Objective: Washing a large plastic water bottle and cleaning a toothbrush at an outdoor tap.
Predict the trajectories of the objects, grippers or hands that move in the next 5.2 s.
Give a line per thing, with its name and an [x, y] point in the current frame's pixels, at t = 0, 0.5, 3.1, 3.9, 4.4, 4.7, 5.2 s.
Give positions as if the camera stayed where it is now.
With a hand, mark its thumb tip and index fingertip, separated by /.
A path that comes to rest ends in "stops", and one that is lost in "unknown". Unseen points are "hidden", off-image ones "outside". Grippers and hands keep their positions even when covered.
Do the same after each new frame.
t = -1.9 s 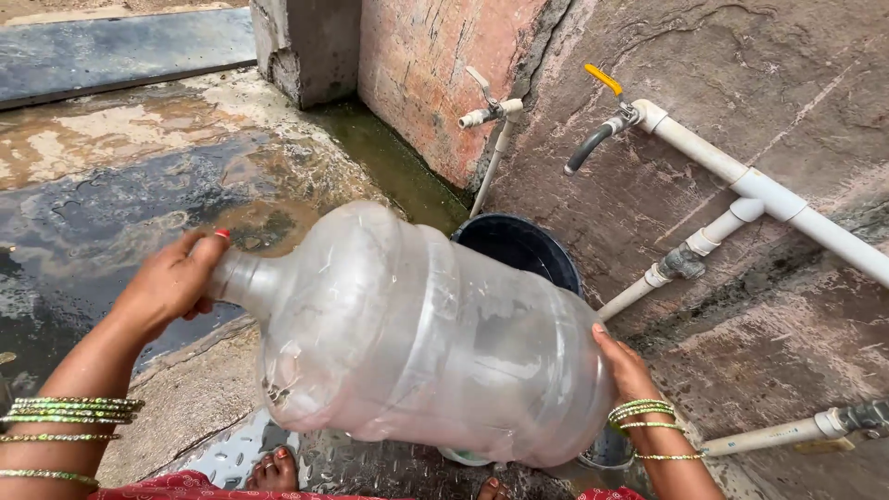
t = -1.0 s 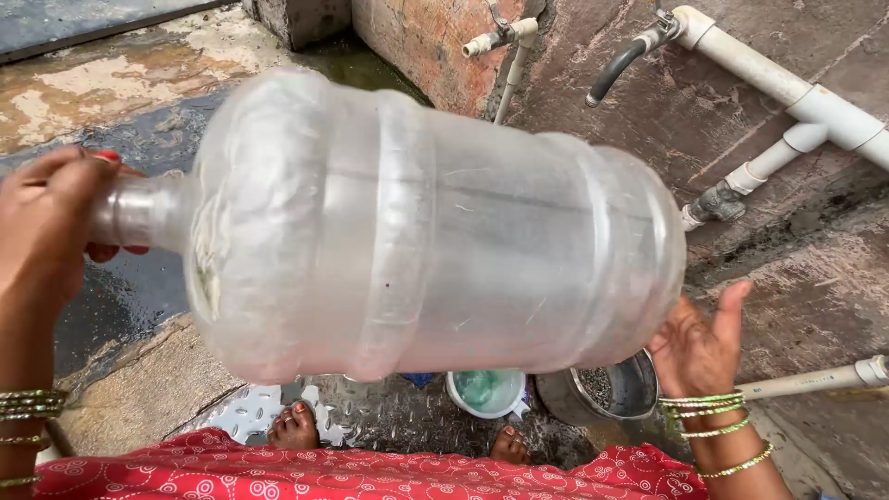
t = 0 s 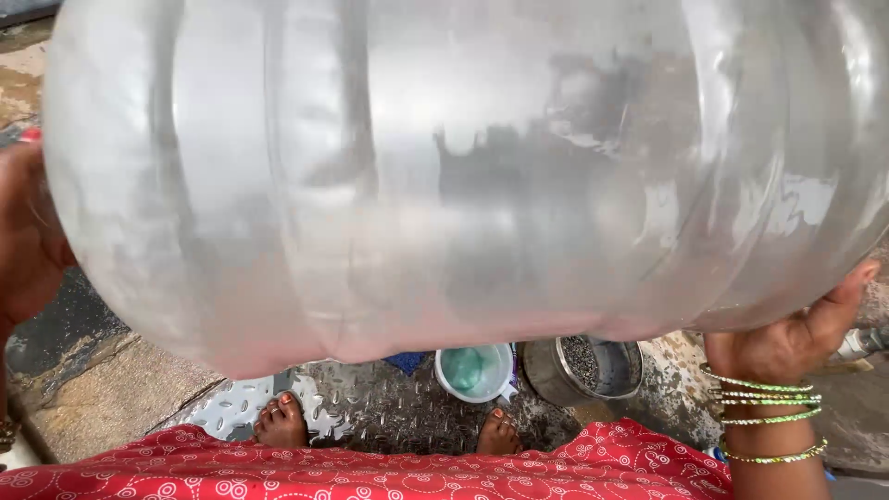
large clear plastic water bottle: [451, 167] [387, 243] hidden [116, 267] [205, 289] [199, 292] [288, 244]
left hand: [85, 178]/[126, 190] [76, 188]/[90, 197] unknown
right hand: [847, 259]/[719, 214] [743, 258]/[629, 252] [453, 371]/[463, 365] [380, 322]/[361, 299] [409, 311]/[410, 315] [440, 292]/[390, 318] [546, 208]/[533, 198]

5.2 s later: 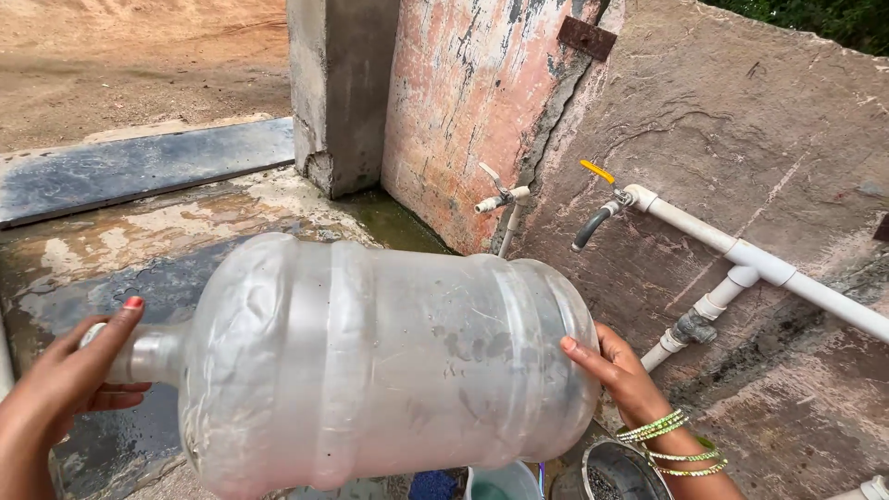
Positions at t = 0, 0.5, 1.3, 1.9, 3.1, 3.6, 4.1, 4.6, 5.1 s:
large clear plastic water bottle: [378, 361] [424, 432] [427, 425] [437, 426] [467, 419] [492, 409] [453, 373] [460, 363] [485, 317]
left hand: [125, 307]/[116, 323] [236, 350]/[202, 364] [252, 346]/[223, 365] [259, 359]/[227, 377] [261, 373]/[224, 363] [266, 366]/[234, 365] [261, 364]/[220, 368] [261, 337]/[243, 352] [199, 284]/[216, 270]
right hand: [571, 342]/[560, 334] [587, 420]/[576, 439] [588, 400]/[595, 430] [586, 402]/[584, 416] [631, 392]/[614, 391] [667, 362]/[677, 369] [602, 360]/[595, 353] [603, 330]/[592, 335] [699, 351]/[685, 318]

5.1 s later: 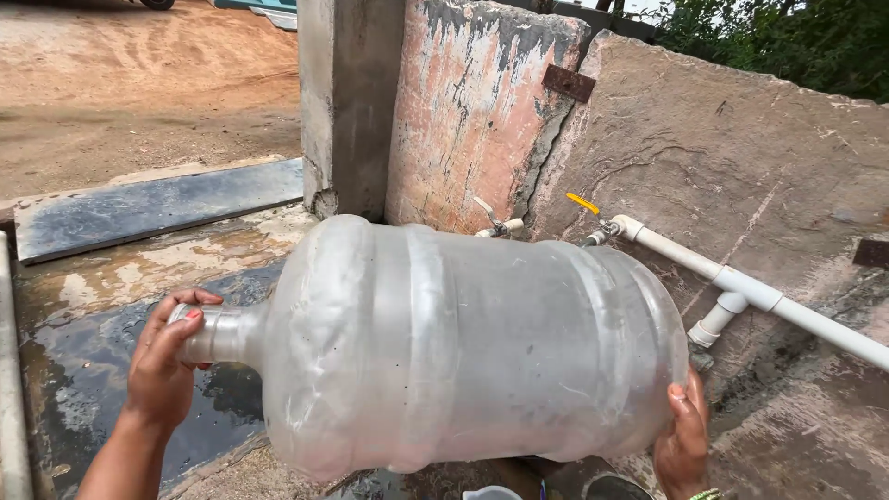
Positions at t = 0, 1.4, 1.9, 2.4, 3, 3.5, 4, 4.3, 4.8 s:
large clear plastic water bottle: [458, 347] [387, 347] [367, 442] [416, 362] [411, 326] [377, 393] [315, 384] [352, 408] [341, 420]
left hand: [187, 316]/[205, 302] [131, 339]/[146, 337] [177, 366]/[169, 384] [181, 346]/[196, 360] [127, 328]/[157, 333] [108, 361]/[130, 373] [113, 377]/[127, 411] [120, 376]/[134, 406] [122, 362]/[130, 388]
right hand: [673, 381]/[663, 347] [637, 367]/[576, 368] [538, 412]/[540, 440] [624, 377]/[598, 384] [609, 386]/[600, 352] [590, 403]/[579, 389] [556, 404]/[556, 373] [527, 391]/[521, 398] [513, 412]/[506, 430]

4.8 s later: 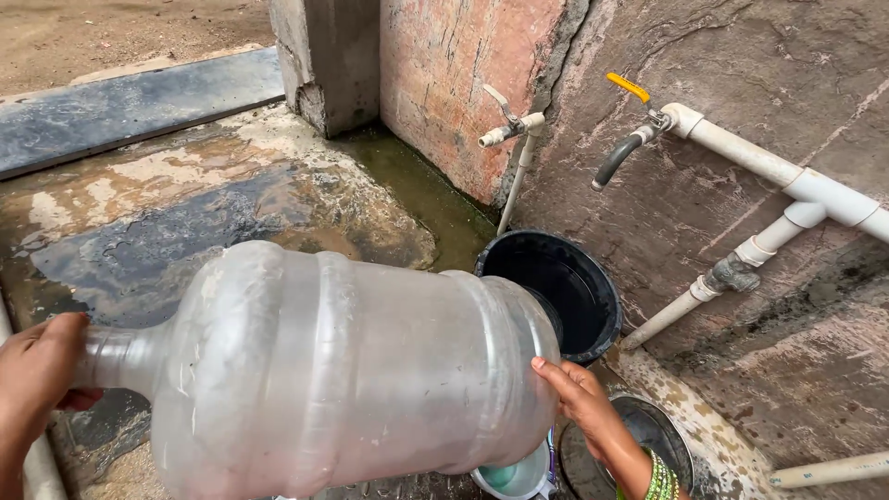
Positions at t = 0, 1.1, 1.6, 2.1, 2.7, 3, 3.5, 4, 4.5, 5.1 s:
large clear plastic water bottle: [344, 372] [348, 395] [350, 396] [350, 399] [351, 403] [350, 405] [353, 400] [356, 389] [358, 394] [361, 399]
left hand: [77, 317]/[98, 343] [103, 318]/[113, 341] [113, 319]/[117, 345] [116, 318]/[123, 351] [115, 322]/[121, 357] [118, 324]/[122, 361] [119, 325]/[123, 356] [119, 325]/[123, 357] [128, 332]/[124, 373] [154, 338]/[132, 382]
right hand: [542, 361]/[531, 375] [534, 378]/[533, 411] [532, 381]/[536, 407] [529, 383]/[525, 416] [529, 384]/[530, 401] [530, 389]/[540, 403] [528, 381]/[535, 395] [531, 368]/[538, 394] [539, 371]/[540, 395] [537, 371]/[536, 403]

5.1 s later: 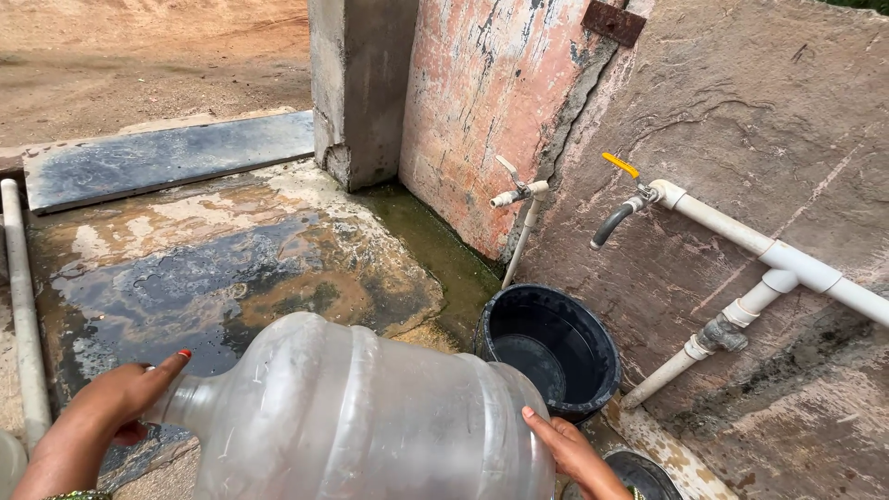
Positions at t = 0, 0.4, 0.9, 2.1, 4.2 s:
large clear plastic water bottle: [364, 424] [361, 423] [359, 429] [353, 435] [336, 405]
left hand: [184, 351]/[156, 393] [182, 353]/[151, 397] [185, 353]/[151, 398] [177, 358]/[138, 410] unknown
right hand: [531, 408]/[530, 442] [526, 410]/[534, 441] [524, 415]/[528, 444] [517, 419]/[522, 450] [554, 391]/[525, 429]

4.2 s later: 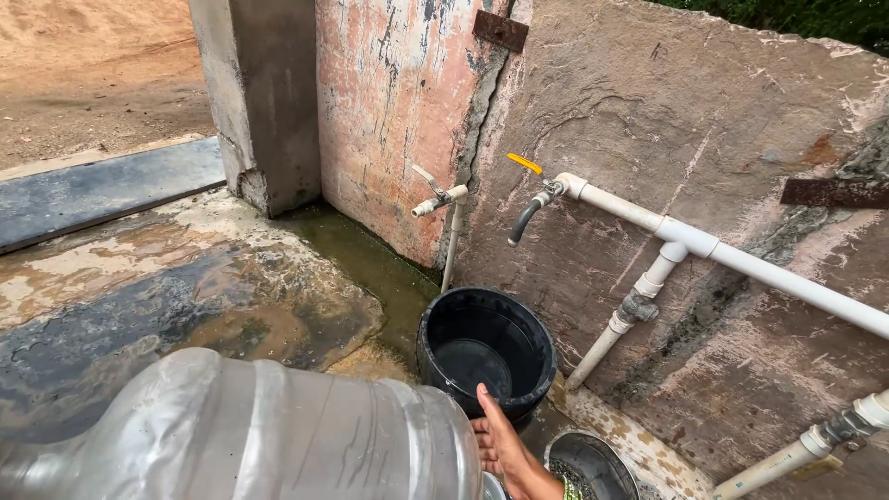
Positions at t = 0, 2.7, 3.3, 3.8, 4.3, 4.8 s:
large clear plastic water bottle: [271, 444] [289, 355] [301, 433] [292, 448] [289, 449] [290, 457]
right hand: [487, 388]/[467, 430] [546, 363]/[537, 320] [478, 408]/[478, 428] [475, 413]/[483, 429] [474, 411]/[485, 432] [477, 423]/[478, 442]

